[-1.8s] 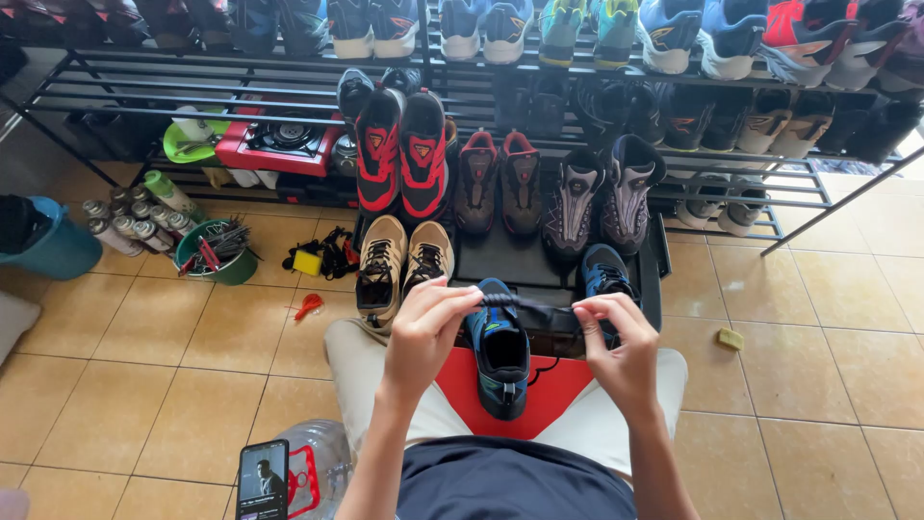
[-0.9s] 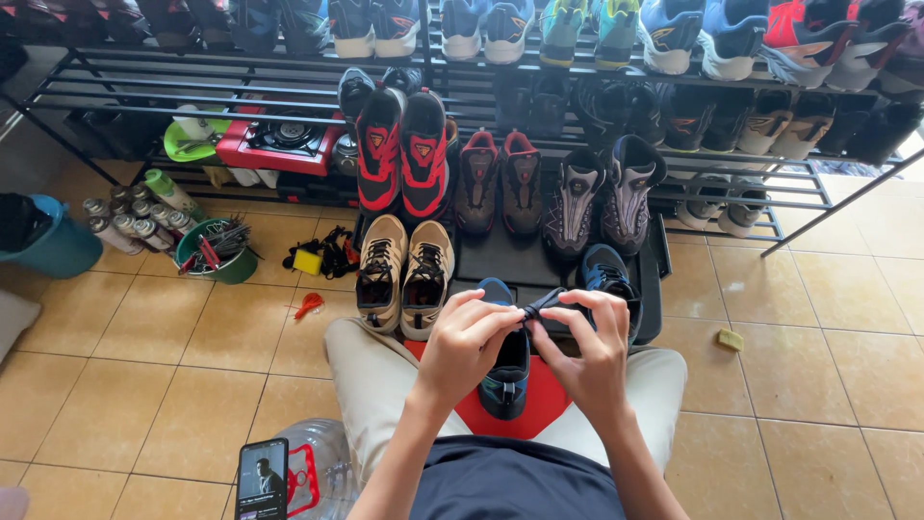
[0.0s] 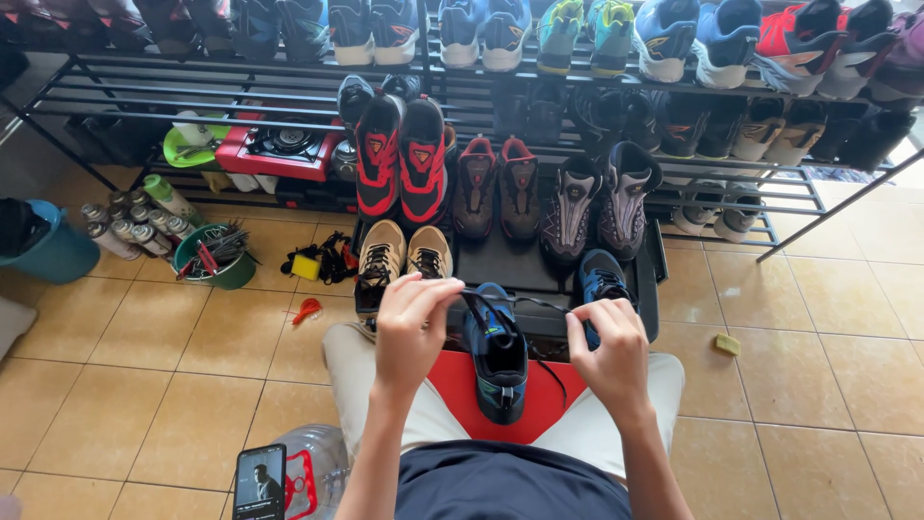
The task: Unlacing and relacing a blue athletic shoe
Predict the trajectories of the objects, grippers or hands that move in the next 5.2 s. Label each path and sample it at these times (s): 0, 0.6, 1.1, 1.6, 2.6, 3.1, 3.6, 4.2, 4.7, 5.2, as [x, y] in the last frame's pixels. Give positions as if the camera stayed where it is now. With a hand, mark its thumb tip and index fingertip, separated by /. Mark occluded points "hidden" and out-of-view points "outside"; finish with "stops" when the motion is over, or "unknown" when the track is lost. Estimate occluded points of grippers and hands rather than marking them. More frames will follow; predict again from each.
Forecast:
black shoelace: [514, 302] [529, 307] [524, 326] [522, 301] [540, 227] [523, 214] [522, 235] [537, 266] [537, 284] [523, 212]
left hand: [456, 291]/[464, 288] [500, 308]/[504, 298] [507, 318]/[515, 308] [511, 304]/[499, 265] [536, 167]/[538, 156] [454, 90]/[456, 79] [441, 127]/[446, 128] [541, 239]/[542, 240] [536, 258]/[536, 257] [476, 194]/[477, 205]
right hand: [572, 312]/[573, 320] [553, 314]/[548, 288] [561, 322]/[525, 322] [516, 311]/[516, 317] [555, 189]/[524, 209] [540, 226]/[532, 249] [555, 259]/[553, 279] [547, 258]/[530, 252] [537, 267]/[532, 268] [582, 242]/[570, 246]

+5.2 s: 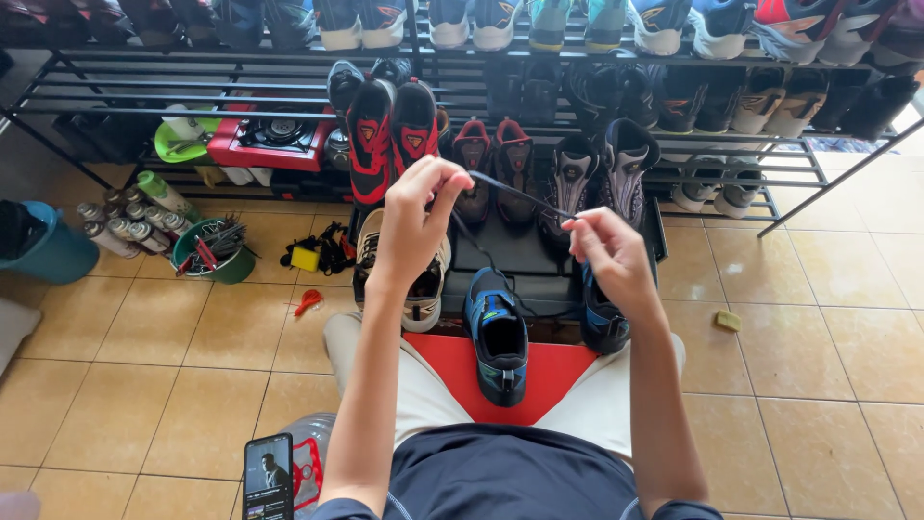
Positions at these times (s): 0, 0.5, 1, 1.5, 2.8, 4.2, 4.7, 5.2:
black shoelace: [517, 194] [538, 238] [552, 189] [533, 208] [499, 248] [504, 270] [522, 273] [508, 277]
left hand: [468, 177]/[470, 188] [572, 161]/[582, 154] [489, 155]/[520, 158] [486, 141]/[499, 140] [392, 218]/[395, 222] [469, 268]/[465, 272] [510, 297]/[503, 246] [461, 274]/[460, 289]
right hand: [579, 222]/[566, 227] [494, 231]/[493, 250] [565, 203]/[553, 211] [555, 235]/[544, 251] [550, 256]/[547, 272] [542, 275]/[546, 289] [546, 278]/[554, 295] [552, 279]/[567, 299]

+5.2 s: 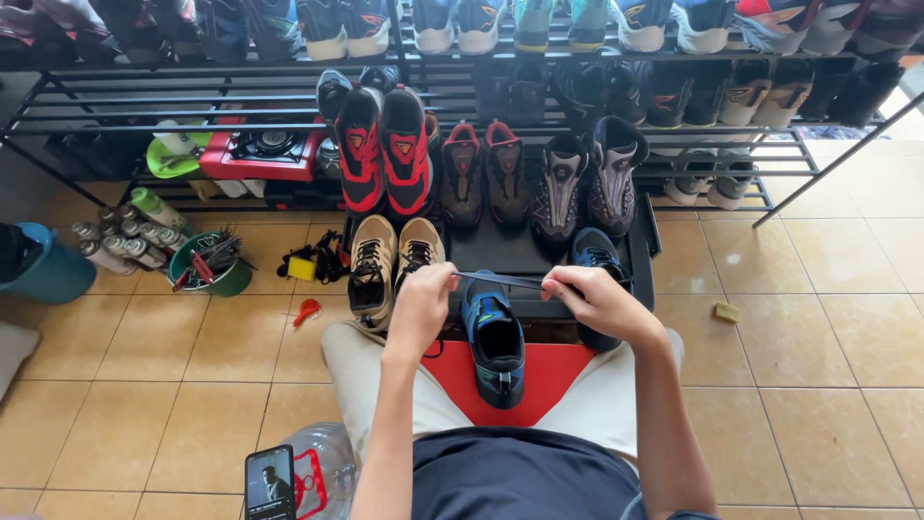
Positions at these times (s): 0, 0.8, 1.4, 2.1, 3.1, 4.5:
black shoelace: [500, 279] [530, 294] [521, 258] [503, 272] [509, 271] [536, 266]
left hand: [453, 277]/[453, 293] [519, 295]/[524, 297] [506, 269]/[516, 268] [495, 260]/[504, 254] [509, 277]/[523, 287] [469, 299]/[469, 307]
right hand: [543, 280]/[558, 299] [544, 287]/[549, 296] [537, 253]/[538, 237] [510, 262]/[536, 218] [506, 253]/[506, 243] [600, 213]/[602, 209]

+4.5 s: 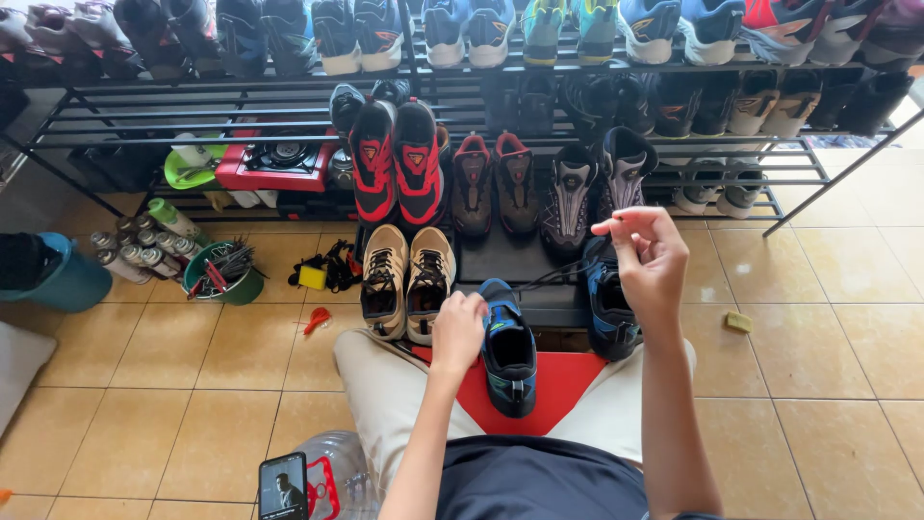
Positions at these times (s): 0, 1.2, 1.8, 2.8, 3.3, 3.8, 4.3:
black shoelace: [550, 274] [527, 269] [525, 268] [511, 277] [516, 277] [520, 275] [517, 299]
left hand: [483, 307]/[482, 315] [517, 288]/[523, 298] [511, 287]/[514, 285] [495, 314]/[489, 313] [495, 316]/[492, 316] [491, 310]/[486, 315] [490, 308]/[487, 315]
right hand: [614, 222]/[617, 218] [526, 281]/[528, 282] [510, 299]/[512, 290] [523, 318]/[521, 311] [519, 305]/[520, 299] [515, 305]/[516, 299] [538, 306]/[539, 297]

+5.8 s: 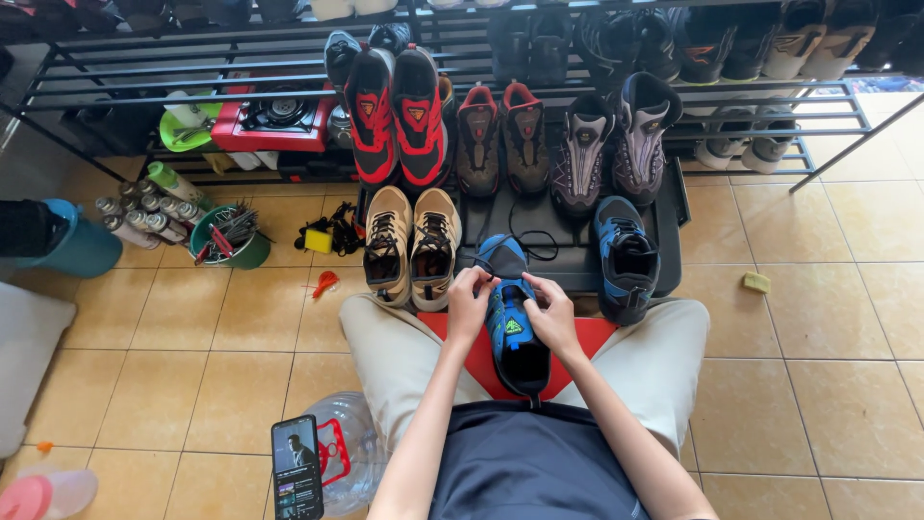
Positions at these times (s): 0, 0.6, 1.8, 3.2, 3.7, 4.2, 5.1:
left hand: [500, 279]/[490, 281] [504, 278]/[495, 277] [503, 287]/[505, 276] [504, 283]/[510, 286] [496, 283]/[504, 285] [520, 271]/[511, 280] [510, 275]/[508, 280]

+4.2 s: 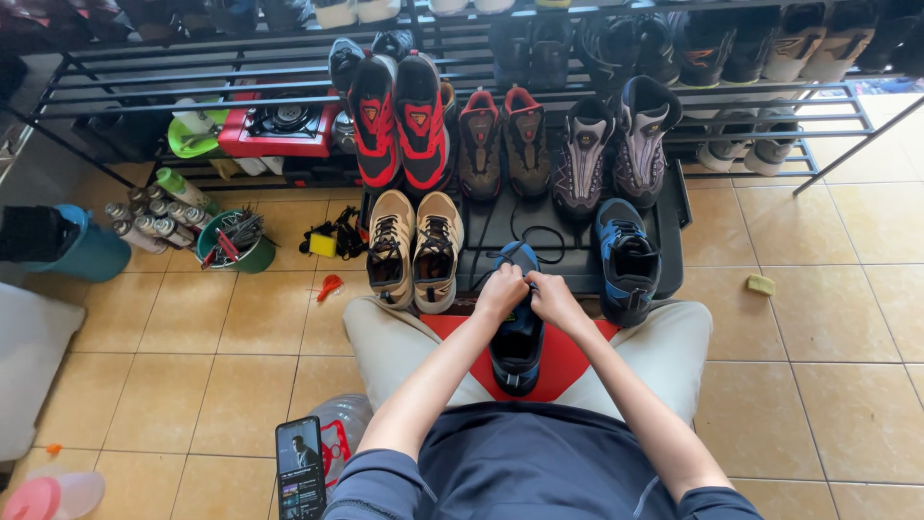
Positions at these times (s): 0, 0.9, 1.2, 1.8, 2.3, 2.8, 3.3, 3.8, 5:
left hand: [523, 273]/[514, 282] [513, 276]/[511, 281] [512, 287]/[510, 284] [503, 305]/[503, 289] [510, 295]/[507, 296] [517, 296]/[516, 295] [506, 300]/[515, 296] [522, 311]/[499, 283] [516, 285]/[531, 300]
right hand: [533, 289]/[522, 283] [534, 291]/[523, 284] [536, 292]/[523, 284] [505, 285]/[512, 294] [514, 286]/[517, 293] [520, 299]/[517, 293] [517, 292]/[515, 289] [519, 288]/[515, 285] [549, 225]/[544, 224]

